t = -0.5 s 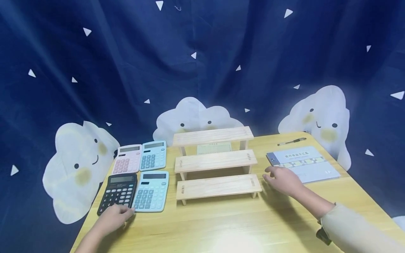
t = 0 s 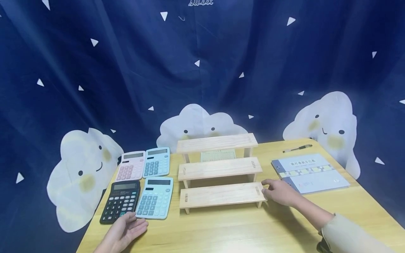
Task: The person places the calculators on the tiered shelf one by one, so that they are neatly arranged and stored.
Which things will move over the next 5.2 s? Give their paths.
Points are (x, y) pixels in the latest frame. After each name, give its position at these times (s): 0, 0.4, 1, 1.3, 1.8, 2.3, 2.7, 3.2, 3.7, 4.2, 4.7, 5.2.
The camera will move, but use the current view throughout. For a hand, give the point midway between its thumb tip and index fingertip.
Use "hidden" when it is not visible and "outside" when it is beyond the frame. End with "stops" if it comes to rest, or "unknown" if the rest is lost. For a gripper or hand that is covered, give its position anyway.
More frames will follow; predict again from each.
mint green calculator: (155, 197) (158, 193) (160, 187) (162, 184) (163, 182) (165, 181) (165, 181) (166, 179) (167, 178) (156, 169) (151, 149) (171, 138)
left hand: (134, 218) (137, 214) (139, 207) (143, 203) (149, 198) (149, 198) (149, 198) (151, 193) (151, 190) (139, 180) (133, 162) (152, 151)

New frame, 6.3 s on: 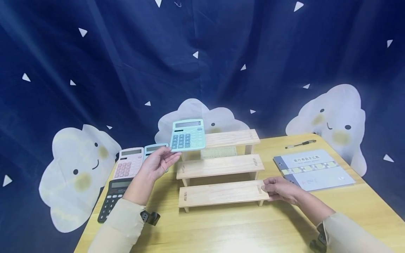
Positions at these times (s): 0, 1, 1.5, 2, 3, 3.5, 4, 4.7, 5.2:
mint green calculator: (188, 135) (190, 134) (195, 136) stops
left hand: (169, 149) (172, 148) (175, 147) (178, 147) (140, 145) (108, 151) (97, 167) (100, 188) (98, 210)

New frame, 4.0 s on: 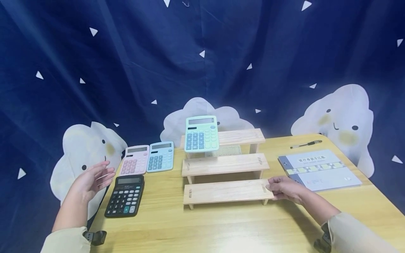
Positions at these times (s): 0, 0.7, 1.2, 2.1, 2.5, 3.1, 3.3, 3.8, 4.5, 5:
black calculator: (125, 196) (125, 196) (125, 195) (131, 190) (136, 183) (137, 181) (138, 181) (137, 184) (138, 162) (146, 141)
left hand: (105, 163) (107, 184) (105, 205) (107, 210) (116, 203) (117, 197) (117, 199) (119, 200) (114, 183) (124, 159)

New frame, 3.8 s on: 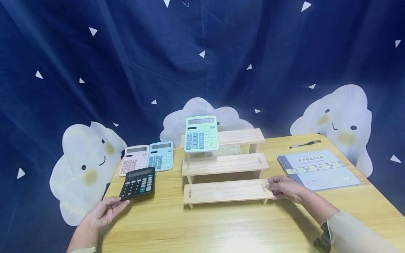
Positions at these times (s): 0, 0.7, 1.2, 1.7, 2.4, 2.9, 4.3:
black calculator: (138, 184) (136, 163) (145, 140) (156, 132) (201, 122) (238, 124) (244, 129)
left hand: (119, 201) (114, 183) (124, 159) (133, 151) (180, 138) (222, 136) (231, 142)

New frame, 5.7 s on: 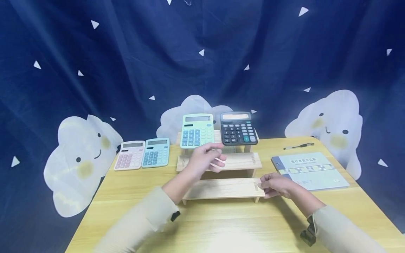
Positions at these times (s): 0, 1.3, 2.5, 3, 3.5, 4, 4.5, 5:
pink calculator: (130, 155) (130, 155) (130, 153) (130, 151) (129, 150) (129, 151) (129, 151) (122, 148)
left hand: (220, 150) (113, 150) (114, 163) (115, 162) (118, 166) unknown

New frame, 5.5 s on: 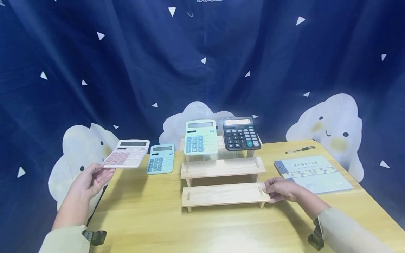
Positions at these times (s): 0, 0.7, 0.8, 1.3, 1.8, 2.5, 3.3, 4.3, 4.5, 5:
pink calculator: (126, 154) (146, 170) (151, 174) (181, 185) (195, 180) (203, 169) (205, 164) (205, 167) stops
left hand: (102, 166) (118, 182) (122, 185) (152, 192) (170, 188) (184, 182) (189, 177) (189, 182) (187, 182) (156, 168)

